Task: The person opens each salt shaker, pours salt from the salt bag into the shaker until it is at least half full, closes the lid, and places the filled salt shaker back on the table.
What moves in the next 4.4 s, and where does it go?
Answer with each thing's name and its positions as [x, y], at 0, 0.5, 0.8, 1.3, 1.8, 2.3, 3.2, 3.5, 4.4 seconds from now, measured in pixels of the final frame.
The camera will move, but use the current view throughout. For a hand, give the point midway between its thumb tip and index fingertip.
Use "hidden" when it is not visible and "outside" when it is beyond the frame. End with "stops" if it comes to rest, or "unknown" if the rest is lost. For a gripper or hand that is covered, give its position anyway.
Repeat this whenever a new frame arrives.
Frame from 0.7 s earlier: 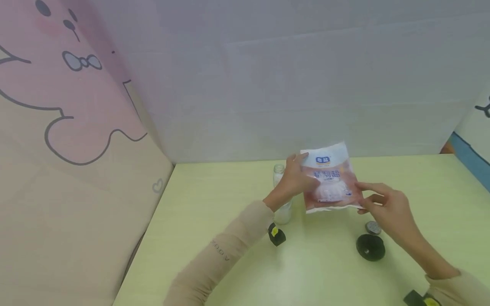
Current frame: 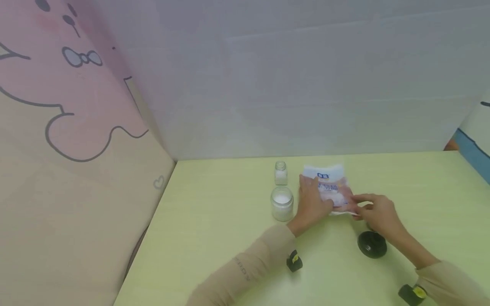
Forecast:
pink and white salt bag: [329, 190] [326, 196] stops
left hand: [321, 190] [320, 199] [319, 199] [321, 202] [312, 206] [290, 201] [276, 200] stops
right hand: [351, 204] [345, 209] [348, 203] [353, 202] [359, 211] [371, 214] [374, 237] [369, 241] [367, 240]

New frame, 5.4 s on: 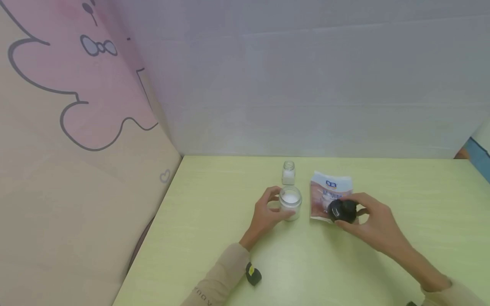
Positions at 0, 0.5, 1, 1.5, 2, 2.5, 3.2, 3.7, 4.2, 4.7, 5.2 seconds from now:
black domed shaker lid: [342, 211] [318, 195] [297, 192] [289, 194] [289, 196] [290, 196] [289, 199] stops
right hand: [338, 212] [316, 196] [295, 193] [285, 196] [286, 196] [288, 195] [288, 199] stops

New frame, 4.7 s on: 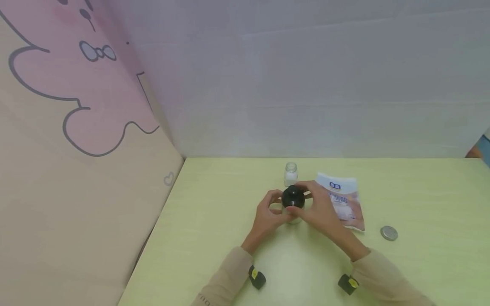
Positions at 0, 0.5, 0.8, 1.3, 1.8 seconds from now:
left hand: [289, 203] [289, 204] [289, 204] [288, 202] [268, 181]
right hand: [290, 196] [290, 197] [291, 199] [294, 197] [313, 192]

